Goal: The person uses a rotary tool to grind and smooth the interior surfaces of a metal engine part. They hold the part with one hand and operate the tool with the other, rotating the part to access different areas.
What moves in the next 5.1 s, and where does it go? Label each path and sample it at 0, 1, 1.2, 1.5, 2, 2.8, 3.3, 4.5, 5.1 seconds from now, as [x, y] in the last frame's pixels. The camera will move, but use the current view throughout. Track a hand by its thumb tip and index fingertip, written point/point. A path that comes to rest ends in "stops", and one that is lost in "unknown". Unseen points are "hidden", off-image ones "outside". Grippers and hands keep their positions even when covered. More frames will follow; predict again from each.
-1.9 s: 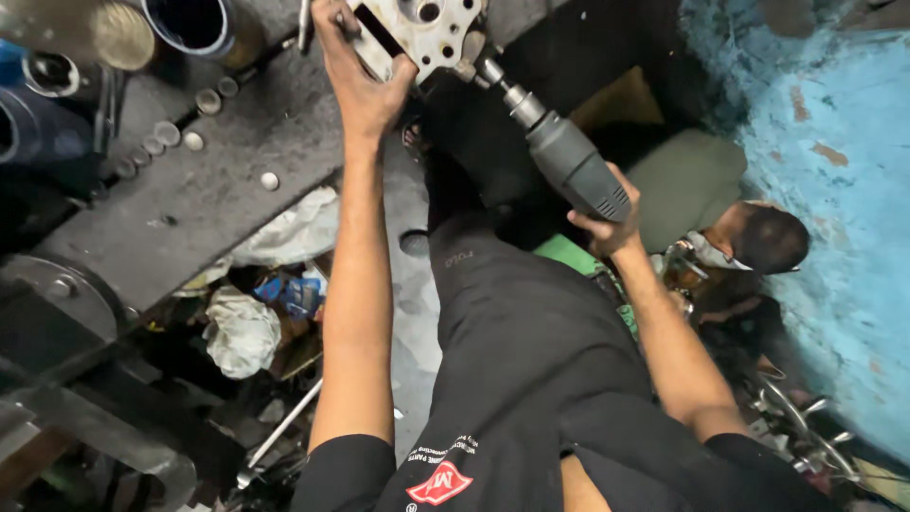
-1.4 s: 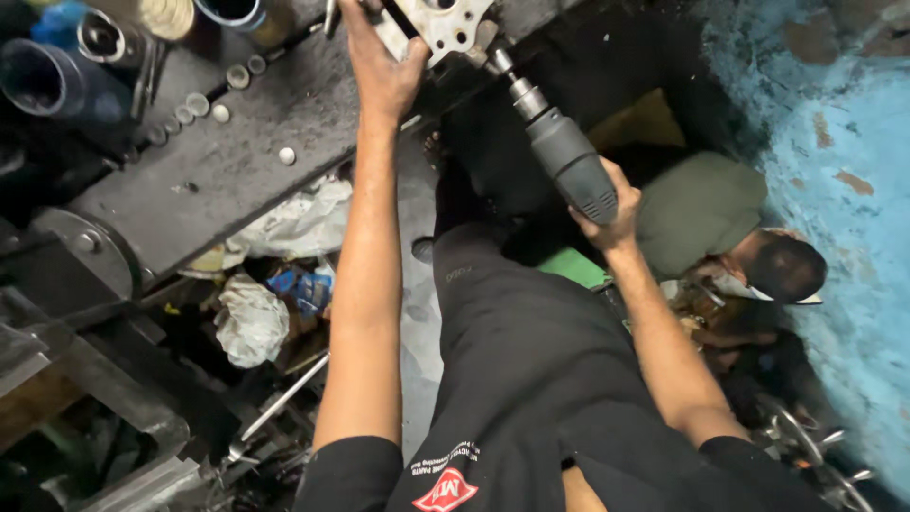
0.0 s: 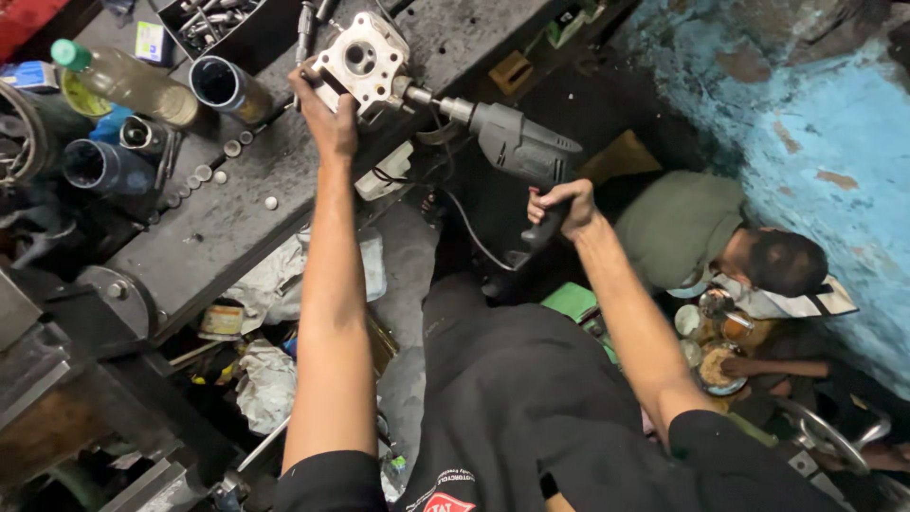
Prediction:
gray electric drill with grinding bit: [512, 142] [479, 150] [473, 152] [471, 152] [457, 162] [499, 108] [523, 66] [468, 171] [485, 129]
silver engine cylinder head: [360, 67] [356, 60] [355, 58] [355, 55] [355, 53] [343, 56] [342, 56] [359, 56] [347, 52]
left hand: [348, 79]/[305, 37] [344, 60]/[277, 14] [343, 65]/[295, 20] [344, 62]/[296, 24] [341, 63]/[299, 27] [334, 59]/[285, 21] [332, 57]/[287, 14] [342, 78]/[307, 34] [330, 66]/[291, 27]
right hand: [544, 190]/[526, 184] [493, 196]/[483, 191] [491, 191]/[484, 192] [494, 192]/[474, 185] [452, 217]/[455, 205] [527, 160]/[519, 157] [572, 108]/[562, 106] [460, 218]/[465, 208] [543, 172]/[529, 122]

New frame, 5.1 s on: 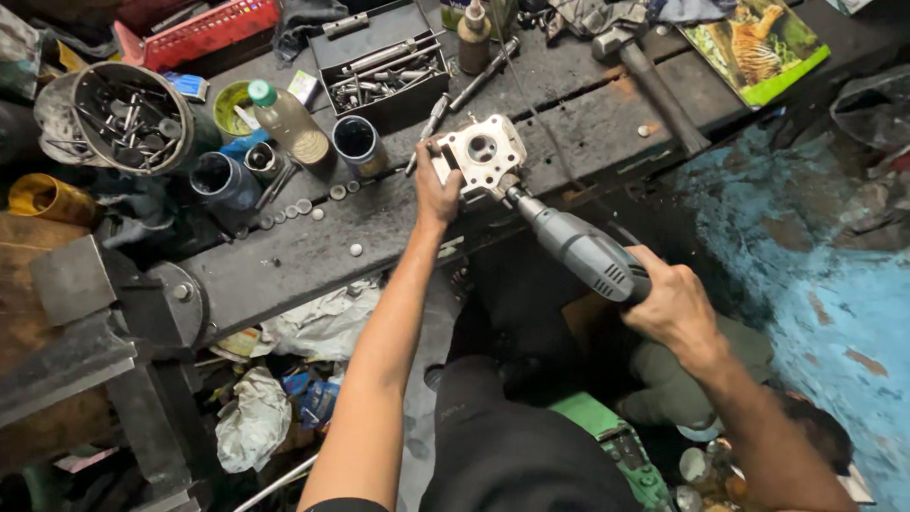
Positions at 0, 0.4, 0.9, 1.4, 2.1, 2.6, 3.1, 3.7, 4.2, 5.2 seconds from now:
gray electric drill with grinding bit: [579, 247] [596, 281] [579, 304] [551, 302] [590, 278] [542, 323] [536, 320] [557, 305] [561, 306] [549, 304]
silver engine cylinder head: [479, 155] [485, 160] [480, 175] [473, 192] [468, 190] [471, 193] [467, 186] [465, 185] stops
left hand: [462, 162]/[440, 125] [464, 167]/[445, 123] [448, 173]/[447, 129] [442, 185]/[434, 151] [439, 185]/[431, 150] [442, 188]/[435, 150] [437, 185]/[425, 153] stops
right hand: [625, 301]/[622, 254] [616, 354]/[613, 329] [592, 374]/[591, 351] [550, 364]/[555, 334] [613, 334]/[601, 323] [562, 367]/[579, 320] [547, 358]/[572, 312] [566, 373]/[562, 348] [563, 362]/[546, 344] [549, 365]/[542, 351]

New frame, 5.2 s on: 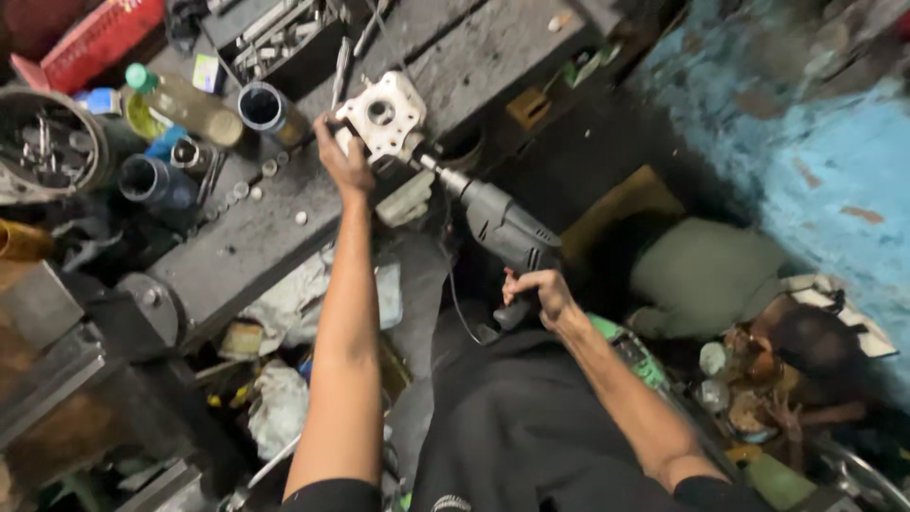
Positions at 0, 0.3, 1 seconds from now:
gray electric drill with grinding bit: [498, 222] [532, 222] [476, 201]
right hand: [510, 279]/[503, 269] [549, 277]/[541, 269] [478, 252]/[473, 242]

